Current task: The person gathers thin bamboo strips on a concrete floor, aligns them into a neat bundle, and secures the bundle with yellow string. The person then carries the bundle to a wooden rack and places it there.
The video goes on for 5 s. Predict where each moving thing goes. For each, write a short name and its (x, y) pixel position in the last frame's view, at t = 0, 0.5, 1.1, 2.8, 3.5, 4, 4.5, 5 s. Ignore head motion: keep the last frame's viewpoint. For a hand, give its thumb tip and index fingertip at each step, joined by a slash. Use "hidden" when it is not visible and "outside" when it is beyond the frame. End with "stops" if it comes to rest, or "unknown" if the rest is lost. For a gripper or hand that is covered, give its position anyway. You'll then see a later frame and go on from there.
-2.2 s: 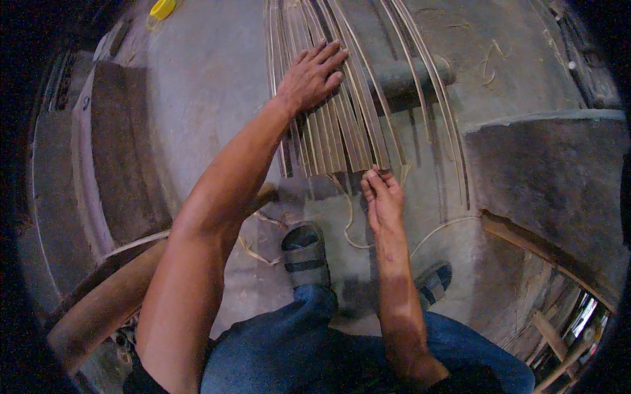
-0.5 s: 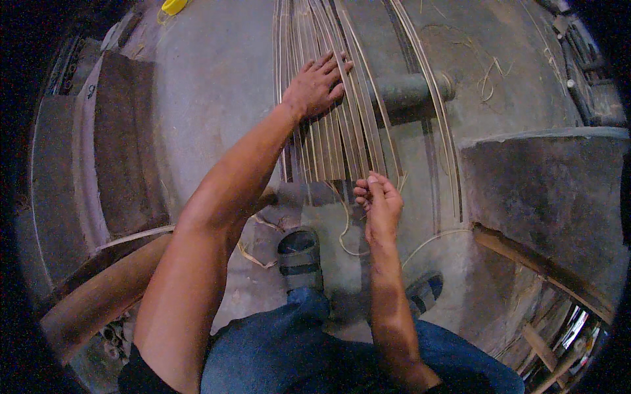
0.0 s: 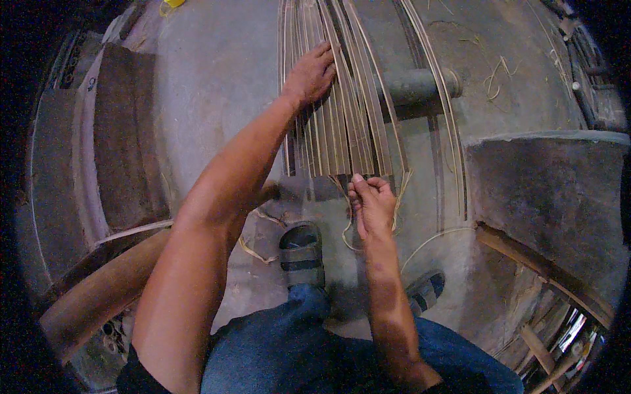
bundle of thin bamboo strips: (325, 84) (326, 88) (330, 87) (322, 38) (333, 73) stops
thin bamboo strip: (438, 79) (438, 79) (438, 79) (365, 24) (374, 65) hidden hidden hidden
left hand: (339, 69)/(338, 49) (333, 69)/(330, 49) (338, 69)/(327, 41) (335, 78)/(335, 53) (343, 65)/(344, 40) (367, 75)/(346, 39) (365, 75)/(381, 58) (365, 74)/(379, 58)
right hand: (359, 176)/(365, 177) (356, 175)/(361, 178) (354, 175)/(360, 176) (395, 132)/(389, 117) (396, 175)/(395, 172) (418, 172)/(419, 167) (431, 170)/(430, 169) (437, 169)/(429, 164)

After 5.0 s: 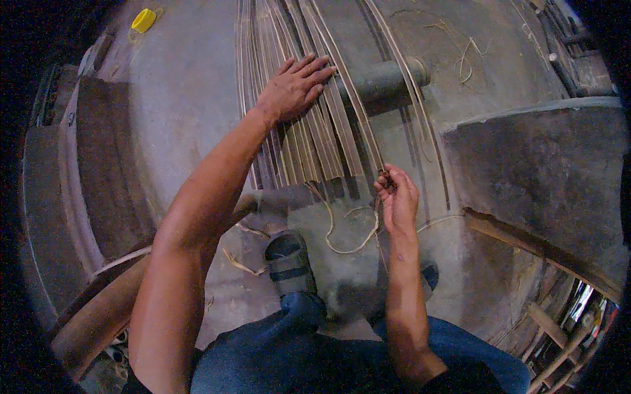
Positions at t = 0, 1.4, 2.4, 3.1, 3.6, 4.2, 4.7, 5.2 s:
bundle of thin bamboo strips: (291, 89) (272, 74) (278, 55) (270, 56) (275, 59) (272, 59) (272, 60) (277, 58)
thin bamboo strip: (408, 77) (408, 77) (367, 29) (296, 32) (316, 48) (321, 46) stops
left hand: (318, 86)/(331, 68) (233, 48)/(235, 48) (231, 48)/(221, 50) (306, 56)/(304, 28) (311, 52)/(304, 25) (309, 49)/(302, 19) (303, 43)/(300, 12) (305, 41)/(308, 16)
right hand: (394, 170)/(388, 166) (249, 165)/(258, 162) (405, 105)/(401, 105) (323, 117)/(327, 105) (342, 144)/(347, 142) (346, 139)/(354, 139) (332, 140)/(340, 136) (334, 138)/(341, 138)

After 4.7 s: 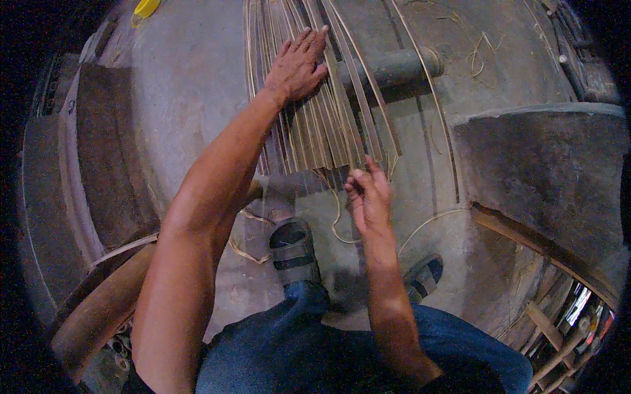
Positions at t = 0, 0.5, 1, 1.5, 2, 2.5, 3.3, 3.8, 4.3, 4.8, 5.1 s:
bundle of thin bamboo strips: (301, 84) (306, 81) (306, 80) (307, 72) (308, 64) (310, 68) (309, 75) (314, 83) (319, 83) (316, 85) (315, 86)
thin bamboo strip: (430, 79) (430, 79) (430, 79) (348, 3) (378, 61) (379, 67) hidden hidden hidden hidden hidden
right hand: (361, 169)/(366, 163) (361, 164)/(366, 163) (427, 176)/(441, 173) (389, 139)/(390, 122) (408, 148)/(409, 140) (410, 153)/(412, 149) (291, 190)/(292, 167) (296, 176)/(305, 171) (294, 163)/(298, 168) (283, 166)/(285, 167) (285, 165)/(288, 167)

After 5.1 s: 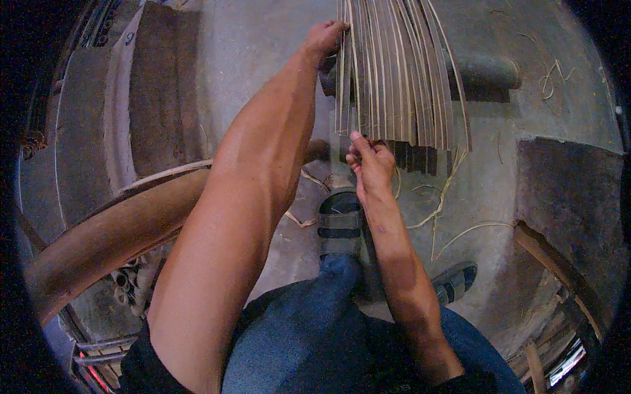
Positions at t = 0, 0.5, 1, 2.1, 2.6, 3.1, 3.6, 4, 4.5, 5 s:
left hand: (349, 26)/(348, 28) (348, 24)/(348, 27) (347, 26)/(346, 27) (346, 25)/(347, 27) (349, 27)/(348, 27) (338, 32)/(339, 35) (401, 39)/(391, 6) (424, 66)/(422, 30) (425, 67)/(425, 32) unknown
right hand: (357, 135)/(357, 138) (358, 137)/(358, 138) (361, 142)/(360, 142) (360, 135)/(356, 137) (361, 136)/(355, 139) (463, 163)/(462, 163) (431, 156)/(430, 155) (426, 154)/(425, 154) (430, 155)/(428, 154) (433, 154)/(433, 155)

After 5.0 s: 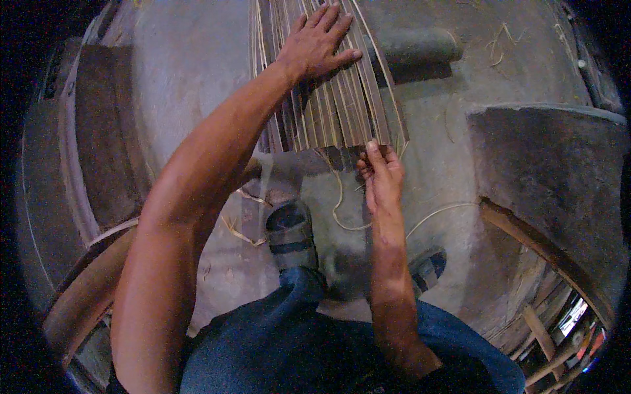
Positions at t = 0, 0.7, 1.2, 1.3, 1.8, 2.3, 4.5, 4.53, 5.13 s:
bundle of thin bamboo strips: (320, 71) (322, 69) (311, 36) (317, 31) (309, 26) (323, 41) (339, 37) (339, 37) (344, 21)
thin bamboo strip: hidden hidden hidden hidden hidden (262, 51) (275, 46) (275, 46) (253, 20)
right hand: (375, 144)/(376, 145) (399, 143)/(402, 141) (294, 50)/(283, 24) (289, 58)/(273, 32) (283, 54)/(271, 27) (294, 53)/(275, 22) (311, 40)/(287, 8) (312, 39)/(286, 9) (322, 43)/(297, 14)

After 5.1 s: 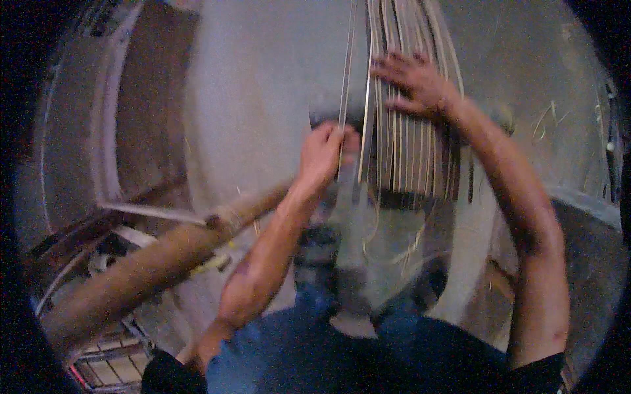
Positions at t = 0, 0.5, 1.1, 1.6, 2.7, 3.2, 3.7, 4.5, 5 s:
bundle of thin bamboo strips: (414, 89) (411, 19) (413, 14) (412, 11) (421, 68) (419, 13) (418, 14) (420, 89) (422, 94)
thin bamboo strip: (347, 74) outside outside outside outside stops
thin bamboo strip: (367, 94) (367, 94) (367, 94) (367, 94) (359, 30) outside outside (358, 70) (364, 82)
left hand: (342, 128)/(352, 131) (337, 119)/(354, 132) (326, 109)/(335, 109) (290, 123)/(287, 117) (348, 116)/(358, 126) (383, 94)/(394, 105) (368, 124)/(372, 126) (363, 130)/(363, 132) (367, 131)/(361, 124)
right hand: (391, 103)/(376, 69) (388, 111)/(376, 77) (385, 113)/(374, 78) (386, 113)/(375, 78) (395, 108)/(384, 73) (393, 112)/(386, 78) (390, 112)/(382, 78) (391, 102)/(380, 67) (391, 102)/(380, 66)

